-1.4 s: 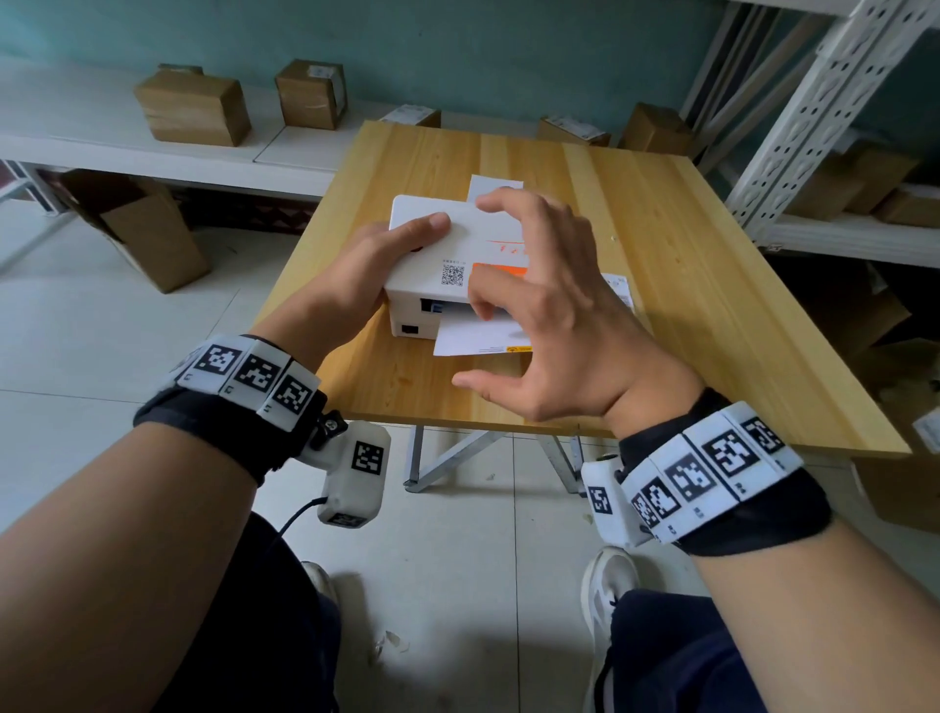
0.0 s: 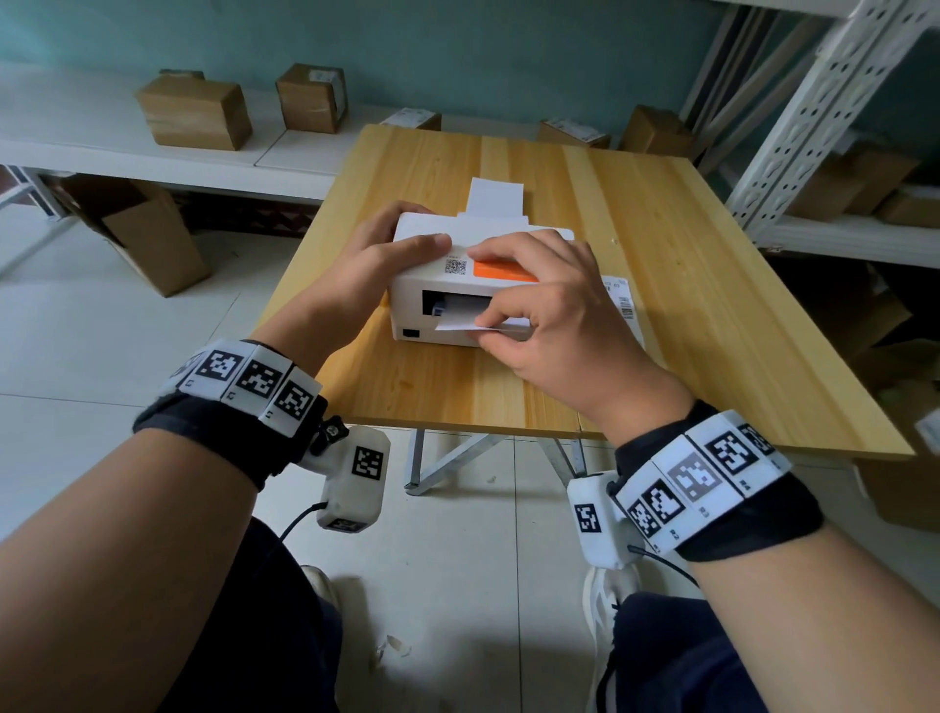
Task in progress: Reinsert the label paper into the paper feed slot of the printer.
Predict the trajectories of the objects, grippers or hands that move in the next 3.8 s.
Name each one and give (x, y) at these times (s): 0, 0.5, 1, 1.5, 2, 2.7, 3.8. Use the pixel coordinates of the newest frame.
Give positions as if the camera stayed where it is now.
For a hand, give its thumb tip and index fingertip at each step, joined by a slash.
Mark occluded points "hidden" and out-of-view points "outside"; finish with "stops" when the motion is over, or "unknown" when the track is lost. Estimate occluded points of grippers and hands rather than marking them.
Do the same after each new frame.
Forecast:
left hand: (445, 239)/(441, 229) (441, 235)/(449, 219) (439, 236)/(449, 222) (443, 233)/(451, 221) (441, 233)/(450, 223) (439, 238)/(454, 229) (453, 232)/(451, 203)
right hand: (481, 336)/(486, 338) (480, 328)/(485, 335) (483, 330)/(488, 338) (476, 325)/(483, 338) (478, 335)/(480, 343) (469, 352)/(484, 338) (550, 267)/(543, 234)

